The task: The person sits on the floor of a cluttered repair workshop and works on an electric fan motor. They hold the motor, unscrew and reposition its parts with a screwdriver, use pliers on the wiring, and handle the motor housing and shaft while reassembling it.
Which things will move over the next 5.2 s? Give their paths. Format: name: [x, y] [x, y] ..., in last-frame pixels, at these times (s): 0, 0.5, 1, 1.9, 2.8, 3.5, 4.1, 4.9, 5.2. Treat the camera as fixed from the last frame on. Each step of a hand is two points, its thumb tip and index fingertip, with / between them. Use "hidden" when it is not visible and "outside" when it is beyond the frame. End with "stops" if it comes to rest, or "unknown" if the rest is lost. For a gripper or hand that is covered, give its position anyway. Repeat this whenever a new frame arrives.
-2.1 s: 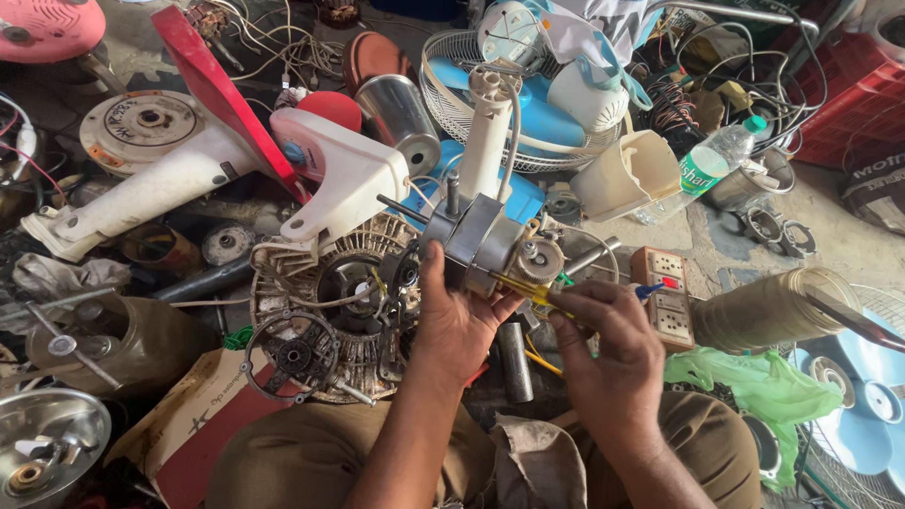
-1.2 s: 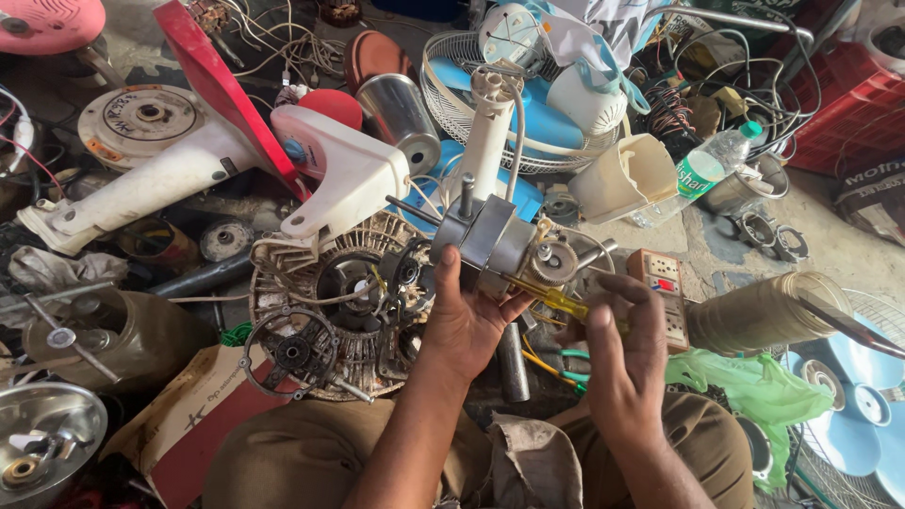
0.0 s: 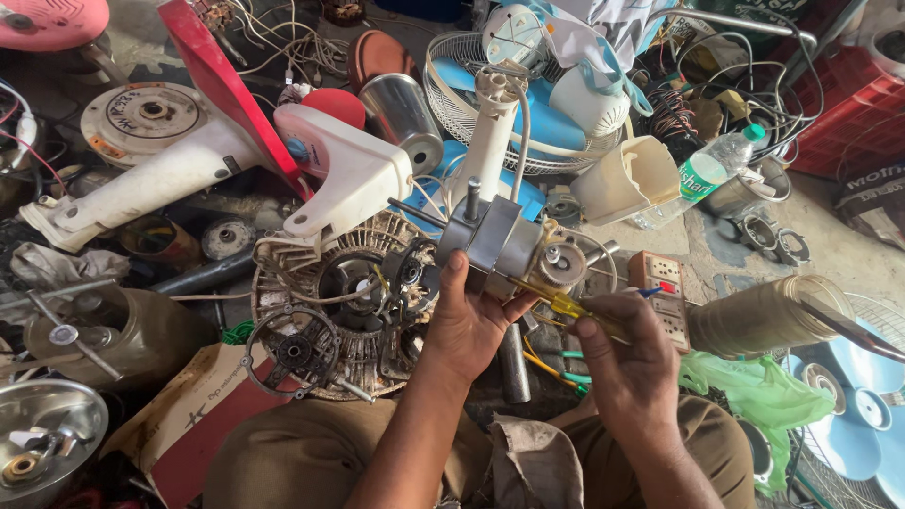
grey metal fan motor: [495, 246] [510, 250] [519, 256] [568, 285] [559, 240] [548, 261] [552, 264] [557, 262] [560, 262]
yellow-handled screwdriver: [560, 303] [564, 317] [564, 325] [674, 275] [632, 245] [614, 259] [614, 261] [599, 265] [593, 256]
left hand: [454, 256]/[499, 235] [465, 261]/[507, 239] [475, 264]/[516, 245] [558, 346]/[546, 245] [523, 206]/[539, 215] [509, 226]/[530, 233] [517, 228]/[536, 235] [522, 238]/[534, 220] [526, 238]/[534, 216]
right hand: [585, 326]/[592, 305] [580, 340]/[587, 311] [579, 336]/[568, 340] [653, 275]/[620, 265] [648, 278]/[642, 238] [614, 277]/[605, 250] [622, 282]/[612, 254] [617, 271]/[610, 261] [632, 283]/[612, 256]

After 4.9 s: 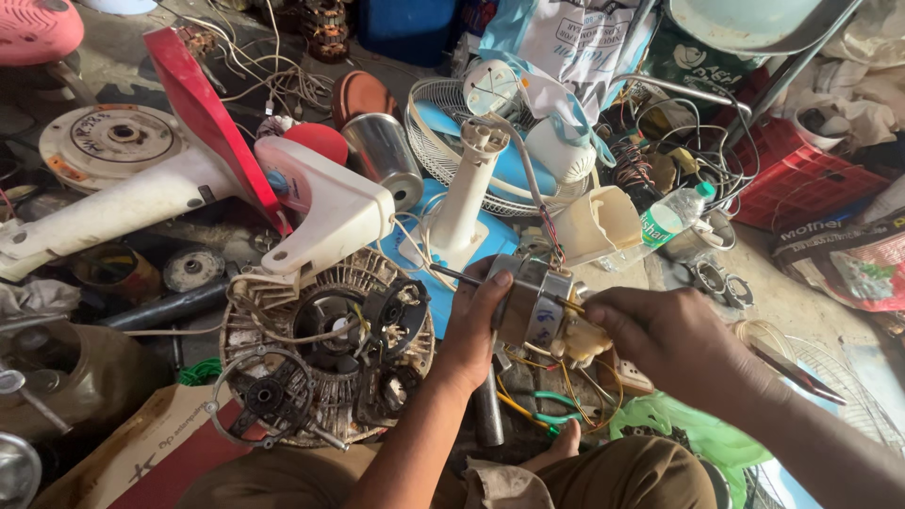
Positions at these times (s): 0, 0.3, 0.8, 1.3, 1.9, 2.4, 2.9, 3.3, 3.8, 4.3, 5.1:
grey metal fan motor: [533, 303] [536, 303] [540, 303] [542, 301] [498, 309] [499, 297] [469, 277] [476, 283] [499, 300] [510, 305] [509, 298]
yellow-handled screwdriver: [577, 308] [575, 301] [570, 304] [628, 309] [503, 402] stops
heavy steel cylinder: [486, 409] [486, 409] [486, 409] [486, 409] [486, 409] [486, 409] [486, 409] [503, 377] [634, 292] [513, 418] [513, 418]
left hand: [501, 278]/[510, 260] [505, 278]/[510, 256] [510, 278]/[518, 257] [469, 260]/[505, 251] [464, 253]/[470, 241] [449, 274]/[481, 284] [425, 277]/[486, 281] [490, 308]/[466, 284] [493, 323]/[478, 298] [512, 317]/[483, 304] [531, 322]/[474, 293]
right hand: [592, 314]/[584, 303] [609, 327]/[590, 300] [611, 321]/[587, 299] [634, 348]/[598, 298] [544, 319]/[531, 325] [550, 306]/[531, 314] [506, 373]/[527, 353] [490, 418]/[497, 417] [591, 330]/[628, 306] [574, 354]/[579, 314] [562, 322]/[577, 329]

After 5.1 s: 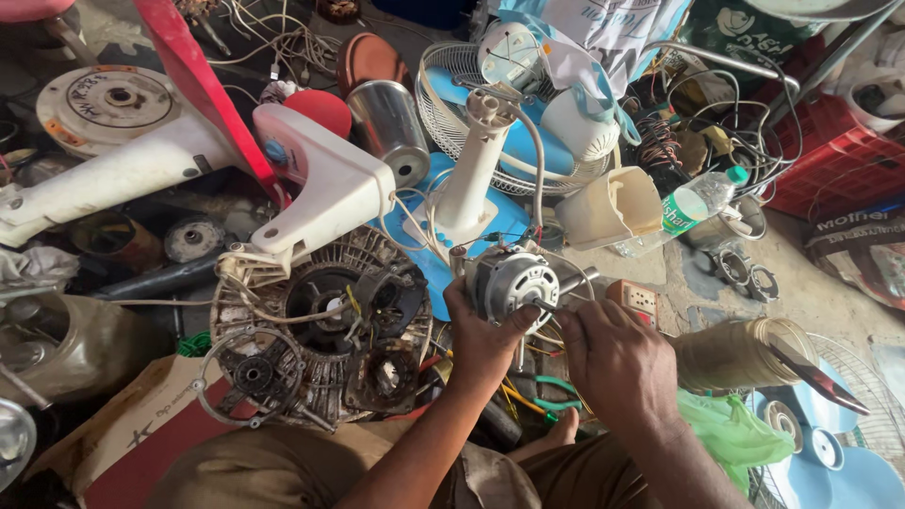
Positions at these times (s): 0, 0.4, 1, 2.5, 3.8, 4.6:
grey metal fan motor: [512, 284] [513, 282] [517, 280] [495, 254] [487, 269] [480, 246]
left hand: [534, 310]/[478, 276] [538, 308]/[481, 271] [549, 312]/[486, 259] [436, 215]/[488, 206] [414, 212]/[452, 202] [393, 205]/[446, 193]
right hand: [564, 313]/[580, 321] [567, 327]/[580, 319] [580, 329]/[585, 338] [591, 298]/[566, 328] [576, 338]/[564, 379] [602, 291]/[594, 305]

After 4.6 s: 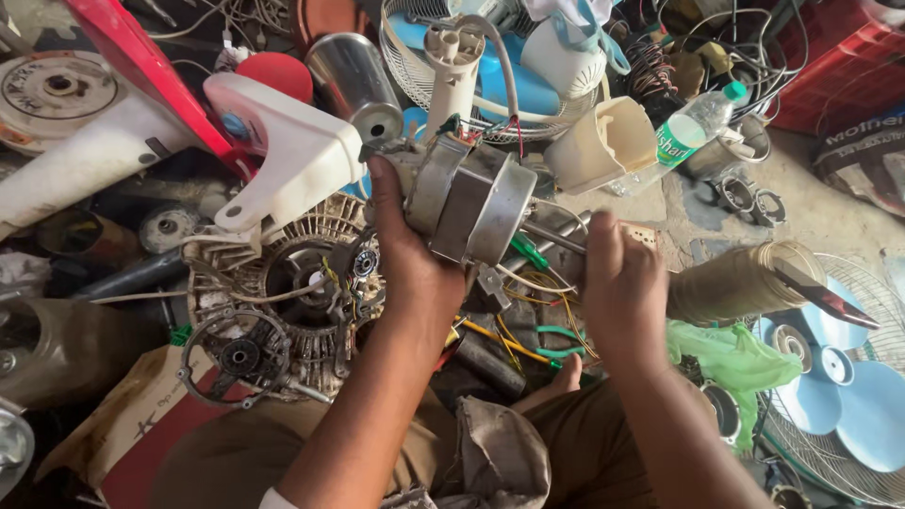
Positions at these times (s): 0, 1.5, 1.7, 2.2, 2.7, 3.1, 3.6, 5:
grey metal fan motor: [467, 202] [447, 199] [446, 200] [460, 212] [465, 211] [425, 193] [391, 191] [359, 222]
left hand: [368, 169]/[425, 149] [353, 170]/[414, 148] [354, 172]/[412, 147] [368, 164]/[413, 145] [375, 164]/[415, 148] [311, 154]/[366, 113] [266, 153]/[331, 106] [257, 170]/[320, 124]
right hand: [598, 234]/[591, 249] [574, 246]/[570, 229] [570, 251]/[565, 229] [598, 253]/[562, 289] [567, 251]/[564, 273] [475, 358]/[487, 318] [495, 322]/[510, 317] [424, 392]/[418, 364]

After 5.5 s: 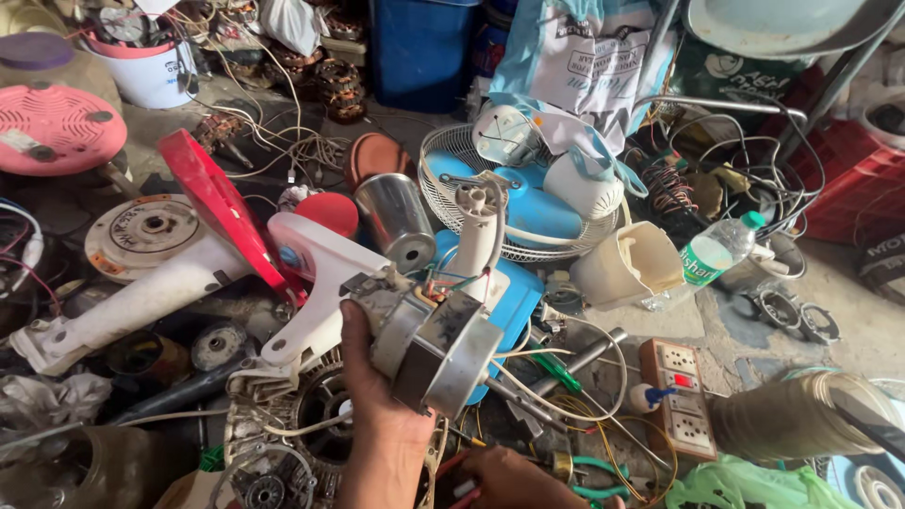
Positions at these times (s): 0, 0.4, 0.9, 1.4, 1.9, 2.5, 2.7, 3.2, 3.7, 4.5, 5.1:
grey metal fan motor: [428, 349] [477, 355] [525, 380] [517, 376] [515, 377] [520, 380] [518, 378] [517, 380] [513, 378] [520, 375] [524, 377]
long steel bolt: [461, 180] [461, 180] [461, 180] [481, 175] [520, 152] [491, 170] [494, 167] [497, 169] [539, 107] [502, 157] [505, 164]
short metal tube: hidden hidden [588, 148] [586, 159] [584, 170] [568, 171] [562, 171] [550, 171] [573, 176] [544, 190] [531, 174]
left hand: [338, 311]/[393, 275] [392, 311]/[439, 290] [435, 320]/[483, 305] [429, 316]/[479, 303] [431, 319]/[485, 308] [433, 323]/[482, 308] [431, 325]/[485, 311] [432, 323]/[482, 312] [433, 324]/[480, 312] [439, 322]/[484, 310] [441, 322]/[488, 311]
right hand: [475, 497]/[461, 476] [547, 371]/[542, 364] [578, 129]/[567, 134] [536, 174]/[544, 190] [574, 122]/[567, 145] [508, 126]/[513, 154] [516, 122]/[516, 152] [531, 130]/[536, 151] [557, 140]/[555, 142] [505, 161]/[510, 169] [504, 173]/[507, 184]

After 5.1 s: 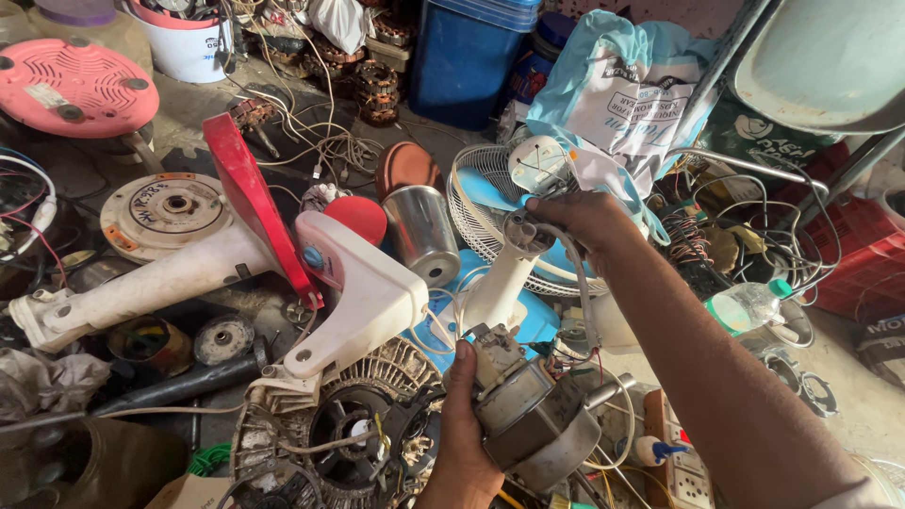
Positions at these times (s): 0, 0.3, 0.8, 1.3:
short metal tube: [561, 209] [556, 200] [547, 184] [540, 174]
right hand: [534, 203]/[534, 214] [530, 211]/[545, 208] [553, 177]/[539, 165] [548, 179]/[545, 160]

